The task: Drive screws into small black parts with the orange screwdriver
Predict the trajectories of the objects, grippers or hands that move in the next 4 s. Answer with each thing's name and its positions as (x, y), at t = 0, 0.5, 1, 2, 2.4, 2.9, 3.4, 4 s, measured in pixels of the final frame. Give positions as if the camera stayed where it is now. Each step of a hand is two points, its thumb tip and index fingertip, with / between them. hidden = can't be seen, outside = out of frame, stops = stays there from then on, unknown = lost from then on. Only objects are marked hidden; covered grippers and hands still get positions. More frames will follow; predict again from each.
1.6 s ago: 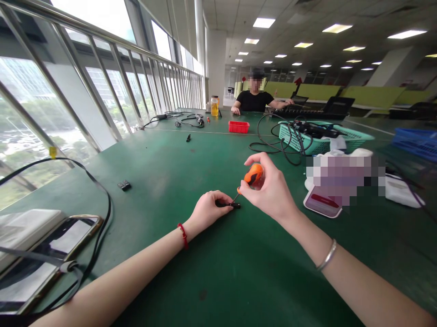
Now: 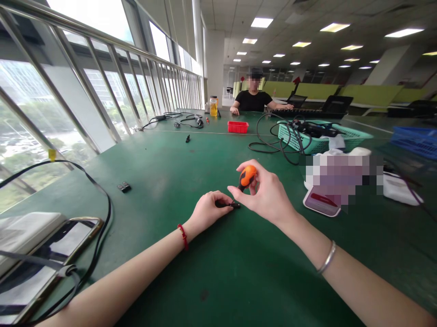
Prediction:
orange and black screwdriver: (247, 178) (263, 180) (262, 182) (270, 189) (270, 194) (272, 194) (271, 193) (272, 197)
right hand: (232, 189)/(239, 176) (251, 177)/(262, 187) (248, 178)/(260, 188) (261, 185)/(268, 191) (265, 187)/(267, 192) (263, 192)/(267, 186) (261, 193)/(268, 184) (258, 194)/(270, 182)

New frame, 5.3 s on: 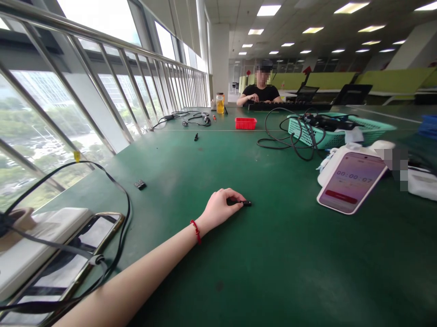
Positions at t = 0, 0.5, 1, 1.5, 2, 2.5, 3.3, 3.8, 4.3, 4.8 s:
orange and black screwdriver: hidden hidden (290, 204) (287, 202) (281, 205) (279, 210) (279, 213) (278, 219) stops

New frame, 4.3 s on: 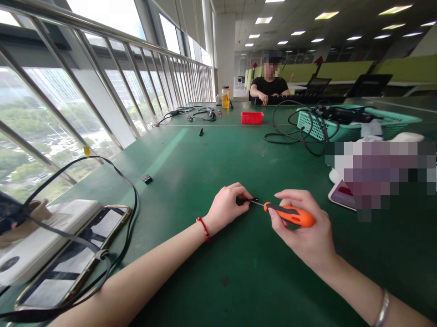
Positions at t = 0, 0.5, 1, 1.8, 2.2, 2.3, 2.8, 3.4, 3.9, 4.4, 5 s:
orange and black screwdriver: (285, 213) (287, 215) (303, 205) (301, 202) (304, 205) (302, 202) (301, 205) (298, 201) (295, 203) stops
right hand: (272, 212)/(278, 199) (277, 209)/(280, 209) (294, 194)/(298, 205) (296, 192)/(297, 203) (297, 192)/(298, 203) (296, 191)/(297, 203) (295, 195)/(297, 205) (293, 203)/(301, 196) (290, 208)/(298, 197) (290, 206)/(299, 190) (285, 206)/(294, 194)

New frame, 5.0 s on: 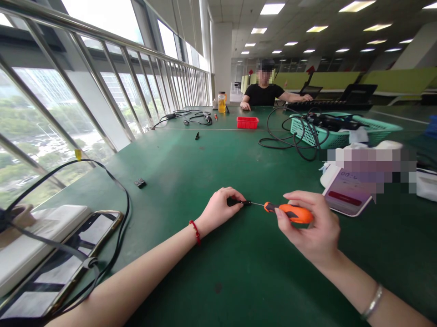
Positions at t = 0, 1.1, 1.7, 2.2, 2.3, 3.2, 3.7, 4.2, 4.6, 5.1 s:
orange and black screwdriver: (285, 211) (278, 209) (280, 212) (278, 214) (280, 220) (278, 214) (281, 219) (276, 209) (277, 209) (281, 220)
right hand: (277, 211)/(286, 199) (276, 215)/(282, 199) (275, 214)/(283, 201) (275, 218)/(281, 203) (273, 219)/(277, 208) (273, 217)/(282, 203) (271, 218)/(278, 205) (273, 216)/(285, 200) (274, 216)/(286, 197) (272, 217)/(276, 203)

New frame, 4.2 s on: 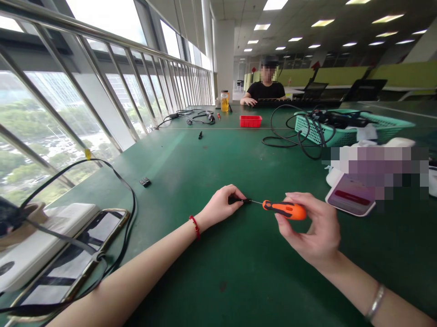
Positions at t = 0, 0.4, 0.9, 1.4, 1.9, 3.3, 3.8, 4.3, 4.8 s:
orange and black screwdriver: (281, 208) (281, 208) (285, 219) (281, 210) (284, 216) (281, 213) (284, 221) (284, 217) (281, 219)
right hand: (277, 215)/(290, 199) (278, 215)/(291, 196) (276, 216)/(281, 202) (276, 216)/(285, 203) (276, 217)/(281, 205) (281, 219)/(285, 200) (276, 220)/(279, 206) (279, 218)/(278, 206) (278, 225)/(272, 210)

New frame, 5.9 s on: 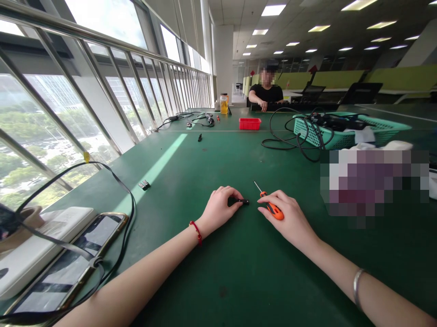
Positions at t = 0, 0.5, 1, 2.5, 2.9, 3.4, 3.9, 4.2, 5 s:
orange and black screwdriver: (269, 205) (257, 200) (256, 199) (258, 203) (259, 204) (273, 193) (271, 194) stops
small black part: (239, 202) (242, 201) (241, 201) (244, 206) (244, 206) (242, 203) (240, 203) (207, 196) hidden
left hand: (240, 204)/(242, 202) (241, 204)/(242, 204) (241, 203)/(241, 203) (247, 209)/(245, 207) (245, 210)/(244, 208) (242, 209)/(243, 209) (241, 209)/(241, 209) (209, 202)/(206, 202) unknown
right hand: (261, 208)/(260, 205) (251, 205)/(249, 202) (251, 205)/(249, 202) (253, 210)/(251, 204) (254, 208)/(251, 207) (267, 195)/(265, 197) (266, 196)/(263, 198) (266, 196)/(263, 198) (264, 198)/(261, 201)

